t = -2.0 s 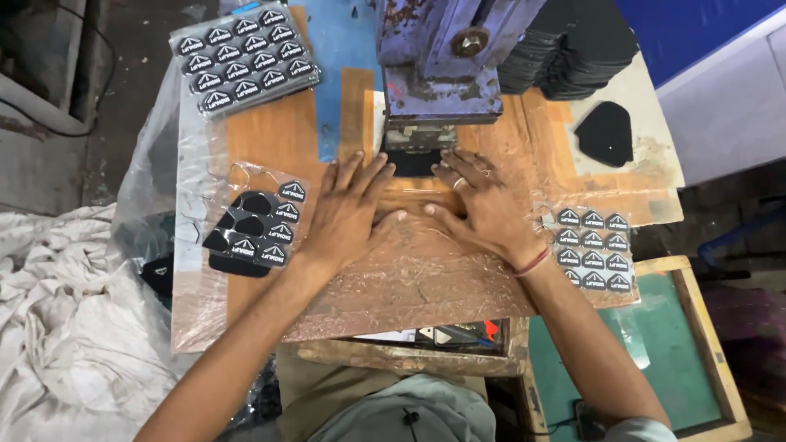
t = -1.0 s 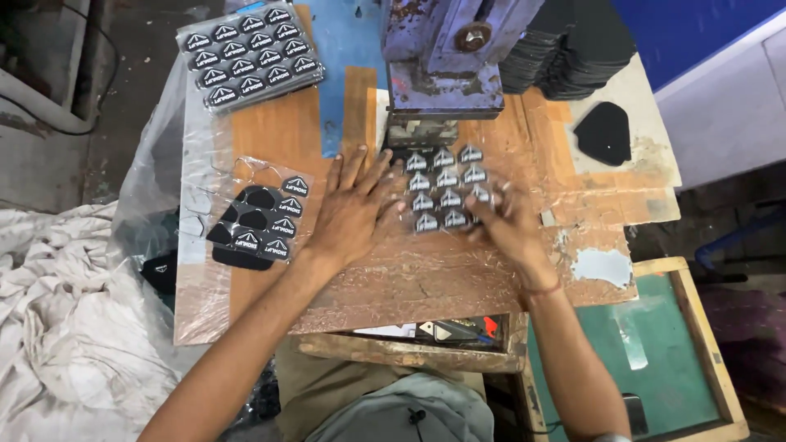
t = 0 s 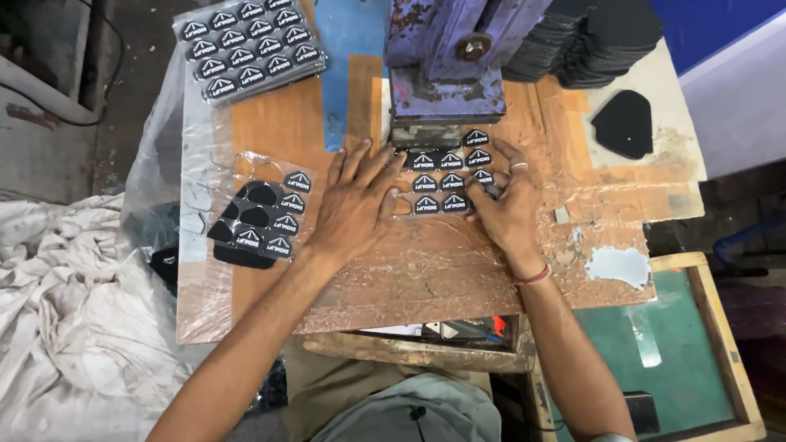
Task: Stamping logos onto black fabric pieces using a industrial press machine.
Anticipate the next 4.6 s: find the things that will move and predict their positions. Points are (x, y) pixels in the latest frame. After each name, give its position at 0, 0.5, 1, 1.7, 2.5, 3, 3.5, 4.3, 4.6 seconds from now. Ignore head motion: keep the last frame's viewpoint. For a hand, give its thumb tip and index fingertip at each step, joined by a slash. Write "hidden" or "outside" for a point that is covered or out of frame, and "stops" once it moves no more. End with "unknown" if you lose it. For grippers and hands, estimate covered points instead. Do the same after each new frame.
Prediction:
clear logo sheet with few logos: (254, 209) (254, 209) (316, 245) (390, 262) (542, 239) (571, 239) stops
clear logo sheet with many logos: (442, 177) (446, 176) (446, 176) (446, 176) (446, 176) (442, 176) (320, 226) (246, 214) (246, 214)
black fabric piece: (247, 228) (247, 228) (311, 269) (359, 231) (137, 230) hidden hidden hidden hidden
black fabric piece: (424, 157) (424, 157) (424, 157) (424, 157) (424, 157) (411, 145) (282, 179) (220, 169) (220, 169)
black fabric piece: (623, 124) (623, 124) (623, 124) (623, 124) (623, 124) (623, 124) (547, 146) (433, 178) (418, 150)
left hand: (390, 193)/(399, 153) (308, 215)/(279, 169) (313, 273)/(293, 234) (364, 261)/(317, 175) (137, 231)/(71, 218) (420, 154)/(388, 91) (302, 215)/(299, 212) (311, 176)/(261, 119) (403, 195)/(391, 145)
right hand: (471, 181)/(495, 141) (508, 235)/(519, 207) (404, 291)/(416, 233) (416, 299)/(423, 295) (579, 245)/(599, 222) (621, 191)/(657, 158) unknown

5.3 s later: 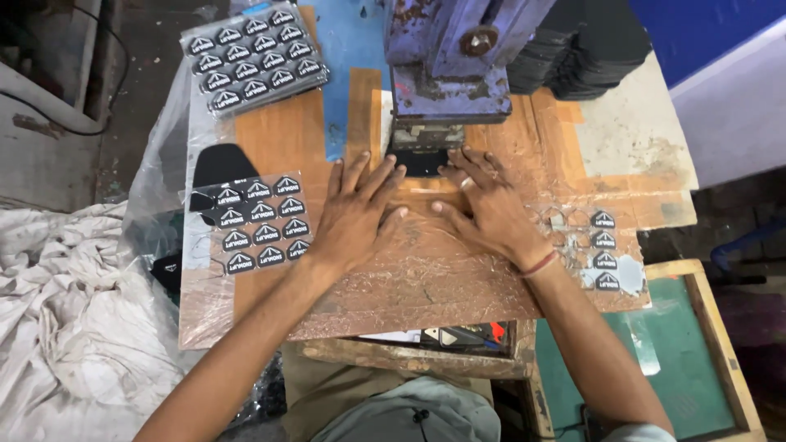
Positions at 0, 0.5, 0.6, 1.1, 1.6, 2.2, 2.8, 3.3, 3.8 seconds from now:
clear logo sheet with few logos: (575, 248) (632, 278) (575, 282) (391, 189) stops
clear logo sheet with many logos: (252, 225) (252, 225) (252, 225) (252, 225) (252, 225) (252, 225) (252, 225) (301, 312) (387, 293)
black fabric piece: (226, 182) (226, 182) (226, 182) (226, 182) (226, 182) (226, 182) (226, 182) (259, 263) (357, 228)
left hand: (404, 211)/(399, 167) (404, 216)/(398, 173) (404, 218)/(400, 175) (399, 212)/(402, 175) (394, 207)/(402, 169) (395, 206)/(401, 169) (345, 201)/(328, 181) (272, 291)/(254, 251) (375, 250)/(338, 192)
right hand: (436, 209)/(444, 170) (667, 279)/(672, 284) (640, 278)/(643, 268) (434, 190)/(437, 165) (436, 190)/(442, 167) (434, 190)/(441, 168) (454, 222)/(454, 197) (435, 309)/(449, 253) (407, 311)/(416, 306)

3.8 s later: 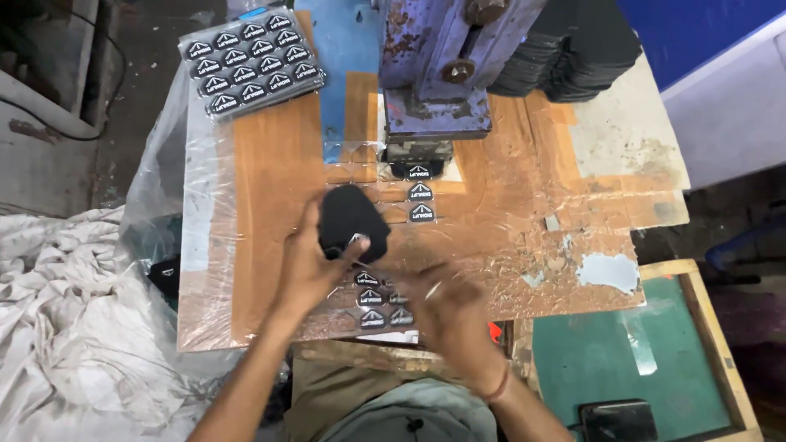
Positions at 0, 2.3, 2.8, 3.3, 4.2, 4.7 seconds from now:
clear logo sheet with few logos: (383, 184) (298, 250) (287, 270) (239, 247) stops
clear logo sheet with many logos: (381, 289) (564, 235) stops
black fabric piece: (418, 167) (306, 182) (280, 199) (249, 191) stops
stack of black fabric pieces: (589, 53) (585, 51) (570, 61) (576, 61) (608, 91) (607, 99)
stack of black fabric pieces: (523, 53) (523, 53) (523, 53) (523, 53) (555, 37) (543, 56)
left hand: (369, 247)/(333, 190) (307, 220)/(301, 201) (294, 229)/(289, 224) (425, 232)/(374, 159) (559, 38)/(505, 42) (409, 243)/(406, 197)
right hand: (401, 307)/(409, 302) (602, 37)/(600, 37) (584, 46)/(581, 65) (589, 47)/(580, 65) (632, 86)/(617, 115) (608, 121)/(618, 104)

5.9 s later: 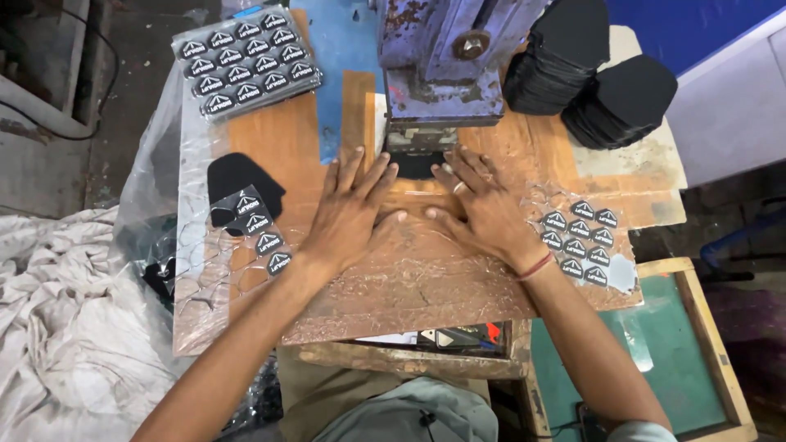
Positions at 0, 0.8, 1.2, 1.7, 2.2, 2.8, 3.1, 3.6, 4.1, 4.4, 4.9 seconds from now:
clear logo sheet with few logos: (236, 246) (236, 246) (236, 246) (236, 246) (236, 246) (236, 246) (236, 246) (205, 293) (289, 302) (288, 311) (379, 280)
clear logo sheet with many logos: (571, 239) (571, 239) (633, 265) (427, 193) (440, 166) stops
black fabric piece: (243, 192) (243, 192) (243, 192) (243, 192) (243, 192) (243, 192) (243, 192) (183, 242) (303, 242) (303, 250) (386, 226)
left hand: (402, 216)/(388, 165) (409, 214)/(398, 166) (403, 215)/(394, 167) (387, 216)/(393, 168) (389, 207)/(397, 169) (388, 208)/(399, 168) (384, 208)/(389, 172) (208, 248)/(196, 227) (312, 251)/(309, 239) (315, 261)/(310, 245) (388, 225)/(389, 237)
right hand: (430, 212)/(437, 167) (439, 207)/(448, 173) (661, 274)/(669, 275) (470, 206)/(466, 183) (481, 178)/(485, 154) (481, 176)/(486, 150) (487, 187)/(498, 159) (511, 330)/(515, 314) (541, 322)/(541, 316) (572, 326)/(564, 324) (403, 251)/(405, 230)

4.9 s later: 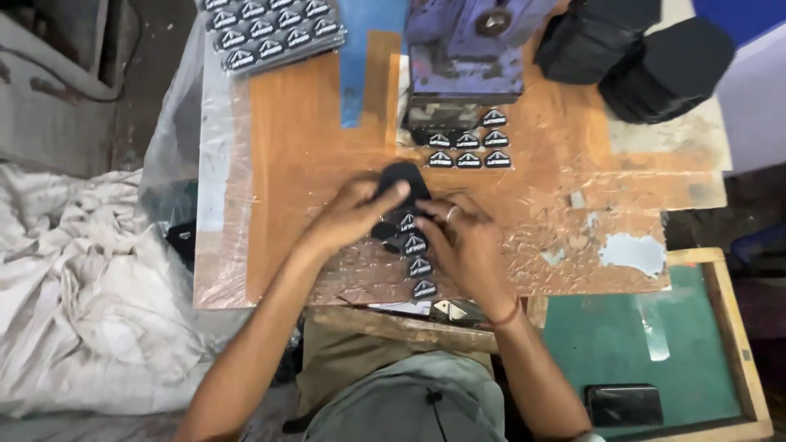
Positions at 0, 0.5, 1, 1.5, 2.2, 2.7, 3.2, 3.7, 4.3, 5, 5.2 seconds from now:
clear logo sheet with few logos: (393, 255) (491, 244) (583, 233) (596, 230) (596, 230) (596, 230) (609, 233) (371, 146) (412, 137) stops
clear logo sheet with many logos: (459, 139) (459, 139) (459, 139) (469, 145) (254, 181) stops
black fabric piece: (403, 203) (403, 210) (181, 183) hidden hidden hidden hidden hidden hidden hidden hidden
black fabric piece: (437, 136) (437, 136) (437, 136) (445, 129) (229, 151) stops
black fabric piece: hidden hidden hidden hidden (443, 162) (441, 133) stops
left hand: (406, 200)/(406, 212) (409, 197)/(402, 194) (142, 193)/(116, 182) (461, 133)/(435, 67) (275, 153)/(203, 91) (427, 184)/(415, 132) (423, 182)/(417, 134) (423, 186)/(418, 137) (414, 178)/(419, 135) stops
right hand: (420, 227)/(424, 205) (399, 378)/(399, 373) (646, 209)/(651, 197) (692, 136)/(746, 99) (439, 259)/(456, 196) (455, 185)/(465, 137) (632, 259)/(682, 252) (447, 170)/(440, 146) (463, 163)/(465, 140) stops

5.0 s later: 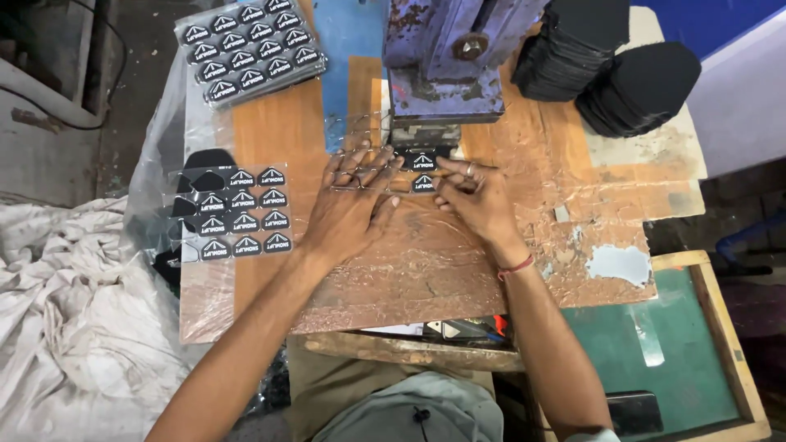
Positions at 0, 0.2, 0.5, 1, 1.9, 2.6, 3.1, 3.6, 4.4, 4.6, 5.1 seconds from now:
clear logo sheet with few logos: (387, 160) (387, 160) (390, 164) (390, 164) (390, 164) (390, 164) (402, 171) (279, 244) (213, 215) stops
clear logo sheet with many logos: (232, 212) (232, 212) (232, 212) (265, 280) (484, 307) (549, 230) (590, 241) (590, 241) (590, 241) (590, 241) (646, 263)
black fabric piece: (206, 184) (206, 184) (206, 184) (208, 253) (367, 227) hidden hidden hidden hidden hidden hidden
black fabric piece: (421, 157) (421, 157) (421, 157) (421, 157) (421, 157) (421, 157) (421, 148) (296, 193) (230, 185) stops
left hand: (394, 200)/(397, 159) (394, 201)/(398, 159) (379, 210)/(366, 179) (249, 276)/(230, 238) (371, 211)/(371, 185) (236, 201)/(172, 163) (419, 155)/(404, 89) (286, 234)/(272, 177) (408, 201)/(399, 153) (409, 207)/(397, 156) (403, 203)/(396, 156)
right hand: (440, 187)/(437, 162) (440, 187)/(439, 162) (444, 200)/(442, 177) (450, 301)/(459, 248) (524, 279)/(522, 280) (589, 221)/(608, 201) (656, 140)/(708, 106) (633, 208)/(649, 190) (440, 206)/(448, 157) (439, 201)/(446, 161) (651, 269)/(666, 272)

